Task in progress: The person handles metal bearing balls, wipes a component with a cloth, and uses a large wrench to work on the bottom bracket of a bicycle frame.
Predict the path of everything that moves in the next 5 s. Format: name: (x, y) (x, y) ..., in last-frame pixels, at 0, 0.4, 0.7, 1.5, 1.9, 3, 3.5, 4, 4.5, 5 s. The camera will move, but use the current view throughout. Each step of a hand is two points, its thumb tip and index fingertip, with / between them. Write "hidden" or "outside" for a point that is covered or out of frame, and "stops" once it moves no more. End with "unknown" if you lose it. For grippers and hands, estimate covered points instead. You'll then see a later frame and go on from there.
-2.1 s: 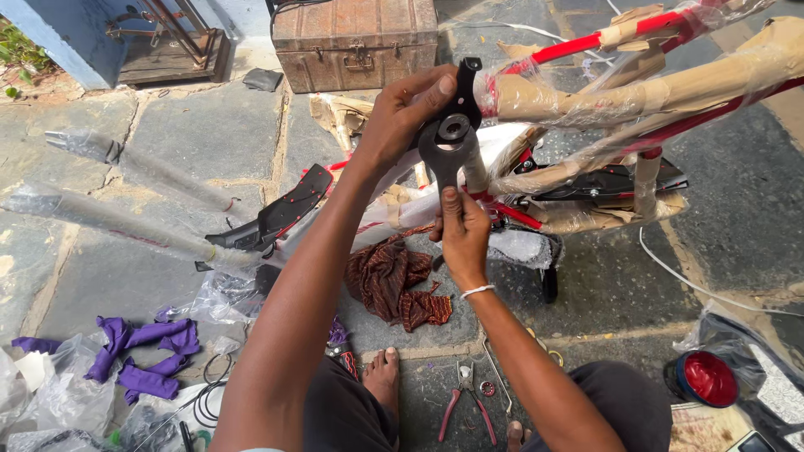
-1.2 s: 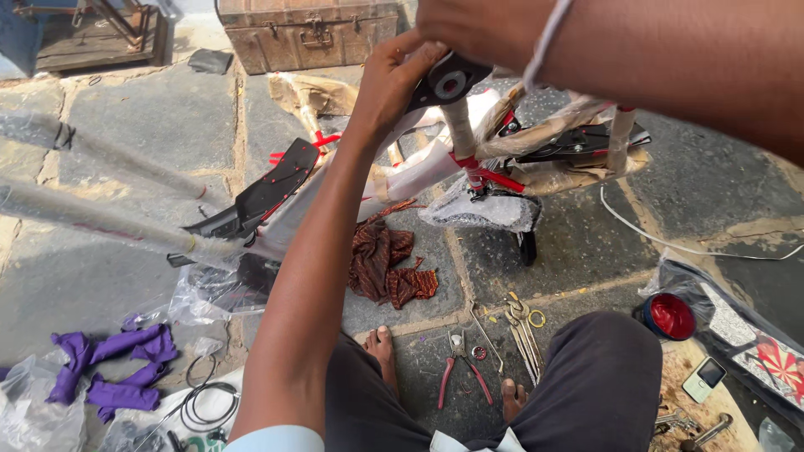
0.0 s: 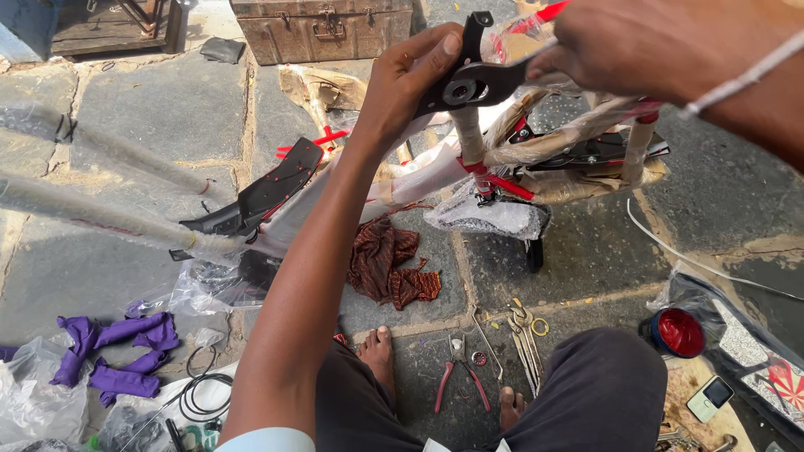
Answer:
large double-ended steel wrench: (540, 70) (581, 157) (448, 178) (551, 131) (521, 56) (432, 161) (426, 166) (481, 165) (604, 141) (433, 237)
black three-armed bracket with centre cup: (460, 85) (449, 94) (457, 92) (460, 88) (463, 87) (459, 95) (455, 99) (455, 100) (457, 95) (447, 100)
left hand: (451, 47)/(470, 43) (450, 49)/(464, 52) (459, 51)/(471, 47) (457, 49)/(469, 47) (461, 51)/(471, 53) (476, 40)/(469, 80) (472, 45)/(467, 83) (471, 45)/(462, 88) (471, 37)/(462, 78) (439, 218)/(454, 232)
right hand: (538, 63)/(571, 47) (534, 147)/(572, 162) (455, 171)/(436, 200) (516, 134)/(549, 147) (506, 59)/(554, 39) (442, 159)/(418, 185) (433, 164)/(411, 193) (476, 158)/(478, 172) (544, 151)/(579, 162) (448, 257)/(454, 252)

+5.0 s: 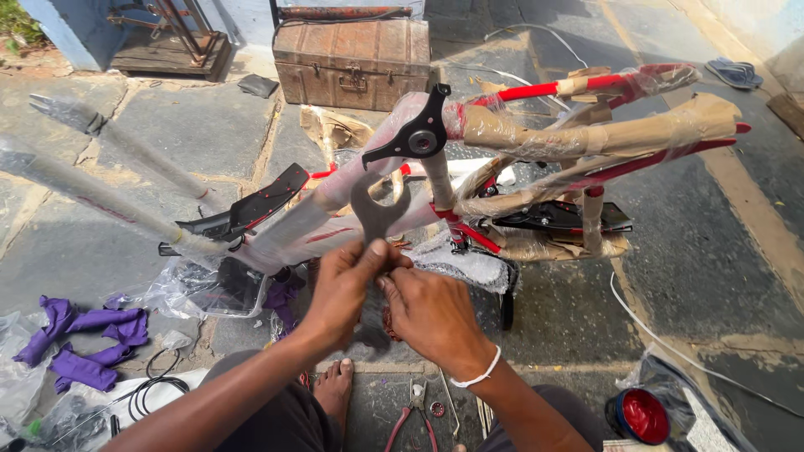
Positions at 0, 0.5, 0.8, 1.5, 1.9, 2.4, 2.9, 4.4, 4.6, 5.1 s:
large double-ended steel wrench: (379, 257) (317, 84) (348, 91) (304, 93) (293, 91) (299, 93) (298, 101) (309, 108) (301, 119) (320, 139)
left hand: (381, 238)/(399, 254) (375, 110)/(343, 103) (354, 103)/(337, 98) (350, 118)/(320, 97) (354, 130)/(309, 106) (369, 123)/(323, 105) (373, 136)/(321, 120) (361, 115)/(344, 111) (356, 124)/(345, 100) (358, 134)/(344, 129)
right hand: (392, 278)/(401, 275) (488, 133)/(515, 129) (481, 132)/(510, 131) (483, 142)/(508, 133) (480, 145)/(508, 140) (481, 145)/(513, 136) (355, 86)/(374, 65) (80, 94)/(130, 78) (68, 90)/(122, 71) (68, 109)/(116, 76)

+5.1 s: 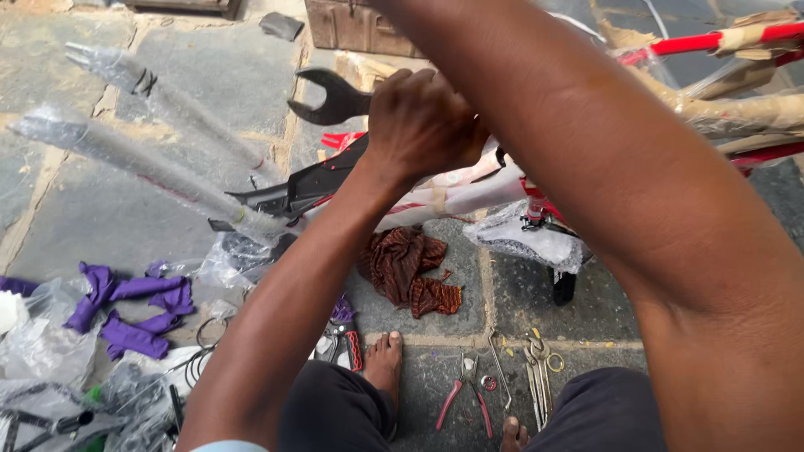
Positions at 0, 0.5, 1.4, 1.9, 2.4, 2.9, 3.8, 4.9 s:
large double-ended steel wrench: (427, 110) (419, 104) (406, 208) (526, 324) (538, 285) (516, 131) (496, 165) (553, 120)
left hand: (475, 107)/(459, 100) (481, 108)/(450, 103) (458, 195)/(445, 203) (519, 154)/(473, 75) (483, 149)/(470, 78) (484, 145)/(469, 83) (484, 144)/(471, 78) (472, 144)/(478, 85)
right hand: (160, 69)/(191, 20) (174, 115)/(199, 36) (485, 303)/(532, 241) (517, 328)/(500, 321) (519, 299)/(514, 281) (477, 159)/(489, 154) (469, 142)/(475, 165) (508, 131)/(500, 149)

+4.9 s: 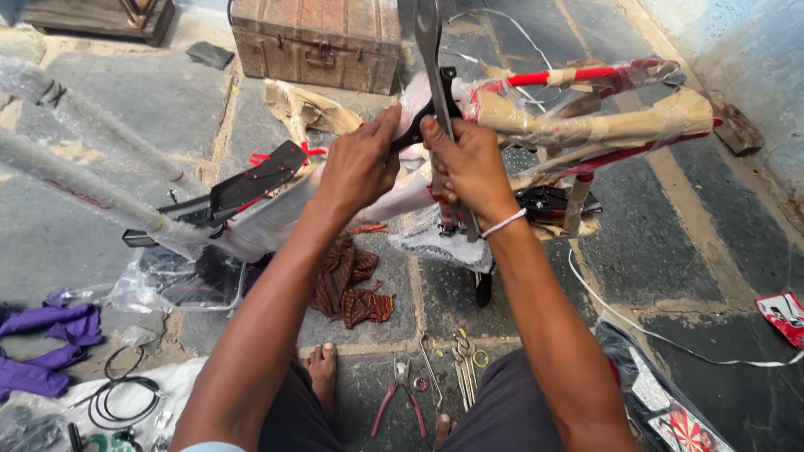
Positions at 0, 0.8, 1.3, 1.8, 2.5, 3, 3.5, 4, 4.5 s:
large double-ended steel wrench: (446, 132) (453, 245) (342, 125) (344, 121) (328, 123) (351, 153) (340, 259) (460, 342) (464, 418)
wrapped red bicycle frame: (442, 178) (442, 178) (442, 178) (442, 178) (442, 178) (447, 159) (468, 166) (453, 206) (453, 206)
left hand: (393, 157)/(393, 108) (451, 222)/(465, 243) (403, 138)/(352, 146) (396, 133)/(351, 139) (336, 136)/(293, 136) (376, 150)/(331, 153) (347, 260)/(348, 266) (452, 335)/(448, 319) (376, 396)/(371, 373)
right hand: (412, 139)/(410, 157) (445, 255)/(425, 270) (572, 126)/(581, 131) (568, 129)/(571, 131) (568, 130)/(567, 134) (516, 130)/(557, 118) (542, 142)/(578, 123) (457, 366)/(446, 360) (461, 404)/(446, 405)

